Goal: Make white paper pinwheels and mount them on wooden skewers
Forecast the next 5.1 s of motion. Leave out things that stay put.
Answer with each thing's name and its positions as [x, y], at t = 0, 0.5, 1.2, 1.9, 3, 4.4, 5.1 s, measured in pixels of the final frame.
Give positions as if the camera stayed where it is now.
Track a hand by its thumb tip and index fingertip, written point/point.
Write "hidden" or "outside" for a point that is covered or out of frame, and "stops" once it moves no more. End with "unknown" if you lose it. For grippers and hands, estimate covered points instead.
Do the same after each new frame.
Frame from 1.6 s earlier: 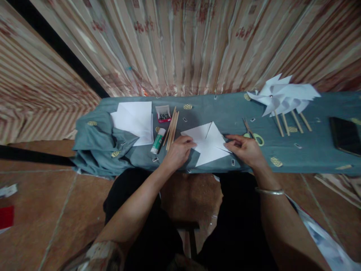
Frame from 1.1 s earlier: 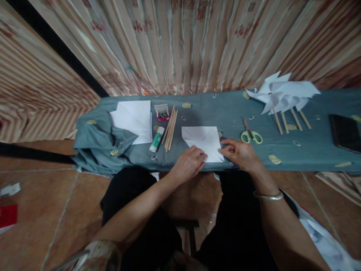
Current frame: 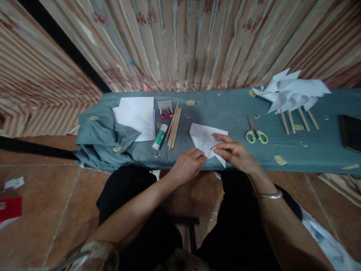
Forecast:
white paper pinwheel: [208, 142] [208, 141] [207, 141] [207, 140] [207, 140] [201, 145] [196, 141]
left hand: [204, 161]/[205, 162] [205, 161]/[209, 157] [204, 160]/[208, 157] [204, 159]/[208, 157] [204, 161]/[206, 159] [184, 155]/[192, 150] [196, 166]/[202, 159]
right hand: [214, 151]/[211, 151] [210, 147]/[209, 148] [209, 147]/[209, 147] [208, 147]/[207, 146] [208, 151]/[202, 145] [216, 147]/[213, 138] [203, 149]/[196, 142]

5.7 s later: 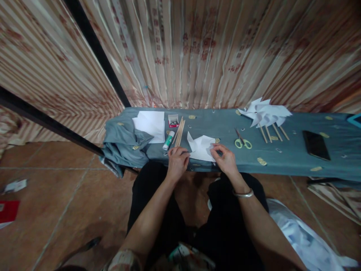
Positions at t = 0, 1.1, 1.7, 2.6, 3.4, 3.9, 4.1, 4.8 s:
left hand: [188, 157]/[191, 156] [198, 159]/[199, 160] [197, 161]/[199, 161] [196, 162]/[201, 156] stops
right hand: [212, 151]/[211, 152] [209, 156]/[209, 156] [202, 150]/[202, 150] [202, 150]/[202, 150] [202, 150]/[202, 149] [202, 149]/[198, 149] [203, 151]/[198, 149] [206, 154]/[199, 149]

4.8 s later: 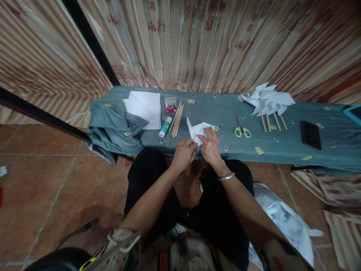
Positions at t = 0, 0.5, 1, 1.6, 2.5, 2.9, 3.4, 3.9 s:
white paper pinwheel: [199, 132] [199, 133] [200, 134] [199, 134] [206, 145] [208, 142] [204, 135] [202, 134]
left hand: [194, 150]/[198, 145] [193, 149]/[198, 145] [192, 149]/[198, 144] [198, 158]/[201, 155] [211, 158]/[206, 156] [202, 150]/[202, 143] [202, 149]/[204, 142] [205, 148]/[205, 148]
right hand: [204, 142]/[197, 136] [210, 139]/[202, 132] [212, 131]/[215, 125] [213, 128]/[211, 117] [218, 136]/[216, 132] [222, 139]/[221, 133] [220, 134]/[218, 129] [221, 138]/[216, 134]

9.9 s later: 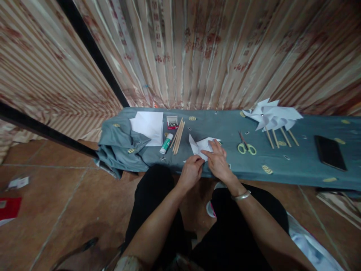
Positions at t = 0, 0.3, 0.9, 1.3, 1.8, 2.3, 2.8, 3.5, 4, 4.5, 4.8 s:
left hand: [201, 166]/[206, 162] [201, 166]/[206, 163] [200, 170]/[206, 164] [201, 170]/[207, 164] [197, 169]/[202, 163] [191, 169]/[195, 162] [191, 167]/[195, 161] [194, 168]/[198, 162] stops

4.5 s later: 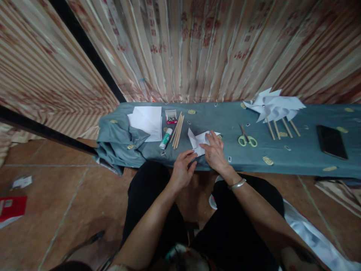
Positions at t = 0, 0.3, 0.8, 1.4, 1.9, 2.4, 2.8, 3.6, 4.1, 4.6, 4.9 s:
left hand: [194, 162]/[198, 156] [194, 161]/[198, 155] [195, 158]/[198, 152] [192, 161]/[196, 155] [186, 163]/[191, 157] [188, 158]/[191, 154] [183, 158]/[184, 152] [184, 144]/[197, 150] [194, 140]/[200, 141] [201, 141]/[202, 138] [197, 140]/[198, 138]
right hand: [206, 149]/[198, 146] [208, 149]/[199, 145] [210, 149]/[201, 145] [208, 149]/[201, 145] [207, 150]/[200, 146] [209, 147]/[200, 144] [207, 146]/[203, 142] [207, 152]/[205, 147] [204, 158]/[201, 148] [213, 138]/[213, 131] [210, 137]/[210, 131]

